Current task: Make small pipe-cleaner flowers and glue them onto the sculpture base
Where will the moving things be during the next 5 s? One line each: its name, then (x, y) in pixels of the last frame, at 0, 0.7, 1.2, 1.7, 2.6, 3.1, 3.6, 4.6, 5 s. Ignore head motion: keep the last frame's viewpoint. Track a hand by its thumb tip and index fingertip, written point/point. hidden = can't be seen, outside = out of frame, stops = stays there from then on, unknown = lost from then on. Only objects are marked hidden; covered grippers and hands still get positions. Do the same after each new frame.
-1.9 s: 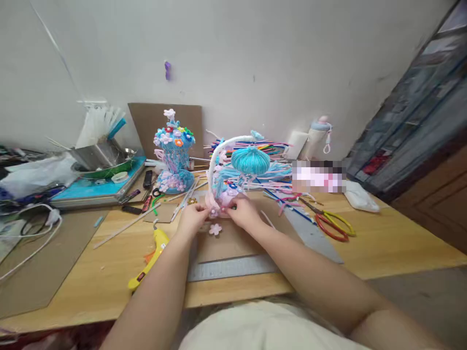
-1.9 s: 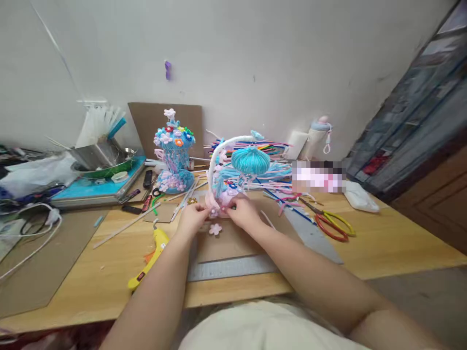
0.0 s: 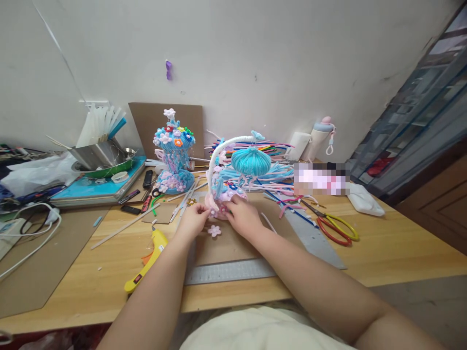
yellow hot glue gun: (150, 257) (150, 257) (150, 257) (150, 257) (150, 257) (156, 253) (154, 255) (183, 267) (184, 267)
lilac pipe-cleaner flower: (214, 213) hidden hidden hidden (224, 225) (215, 234) (218, 228) stops
small pink pipe-cleaner flower: (223, 211) (258, 203) (260, 208) stops
left hand: (210, 209)/(208, 213) (218, 208)/(218, 211) (218, 208)/(217, 212) (216, 211)/(217, 214) (217, 235)/(220, 229) (167, 256)/(144, 240) (168, 264)/(165, 256) (189, 277)/(190, 276) (189, 278)/(192, 276)
right hand: (227, 210)/(225, 207) (256, 202)/(256, 202) (231, 225)/(223, 209) (231, 229)/(223, 210) (231, 218)/(231, 231) (220, 238)/(222, 241) (223, 227)/(224, 231) stops

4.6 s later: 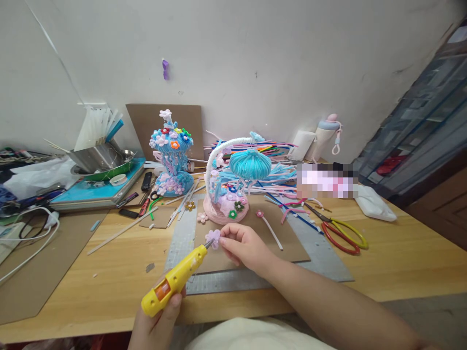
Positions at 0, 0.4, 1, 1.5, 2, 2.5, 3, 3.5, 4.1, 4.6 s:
yellow hot glue gun: (175, 279) (176, 280) (176, 282) (176, 281) (175, 281) (180, 286) (138, 252) (135, 260) stops
lilac pipe-cleaner flower: (213, 238) (213, 238) (214, 236) (212, 236) (214, 238) (215, 235) (214, 234) (213, 239) (219, 222) hidden
left hand: (181, 291)/(184, 289) (181, 293)/(186, 289) (182, 294)/(185, 288) (180, 296)/(184, 283) (179, 295)/(182, 282) (185, 300)/(185, 301) (142, 261)/(129, 253) (206, 249)/(211, 244) (218, 219)/(213, 227) (218, 212)/(214, 220)
right hand: (218, 239)/(220, 242) (219, 239)/(221, 242) (219, 236)/(221, 238) (226, 242)/(218, 241) (221, 240)/(220, 242) (223, 233)/(227, 238) (223, 233)/(228, 238) (222, 239)/(223, 244) (249, 204)/(247, 210) (249, 203)/(249, 208)

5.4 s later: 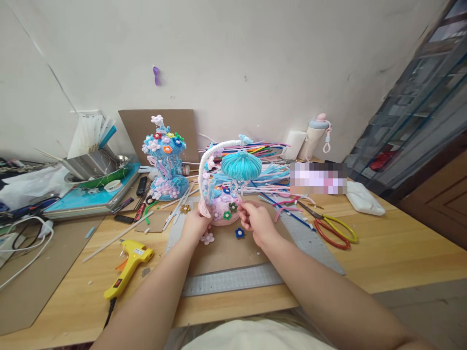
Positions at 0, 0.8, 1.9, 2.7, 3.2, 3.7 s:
right hand: (241, 205)/(241, 210) (246, 198)/(243, 195) stops

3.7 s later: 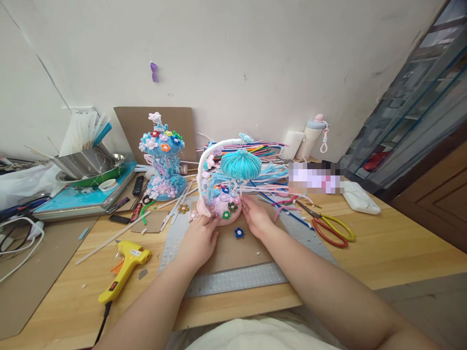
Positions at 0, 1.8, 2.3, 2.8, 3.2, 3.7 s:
right hand: (242, 198)/(242, 195) (244, 197)/(240, 194) (246, 192)/(242, 189) (254, 193)/(242, 195) (254, 189)/(243, 194) (241, 221)/(244, 219)

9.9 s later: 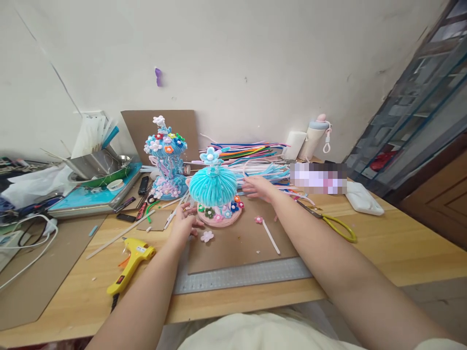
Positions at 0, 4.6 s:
left hand: (197, 218)/(191, 203) (197, 229)/(193, 231)

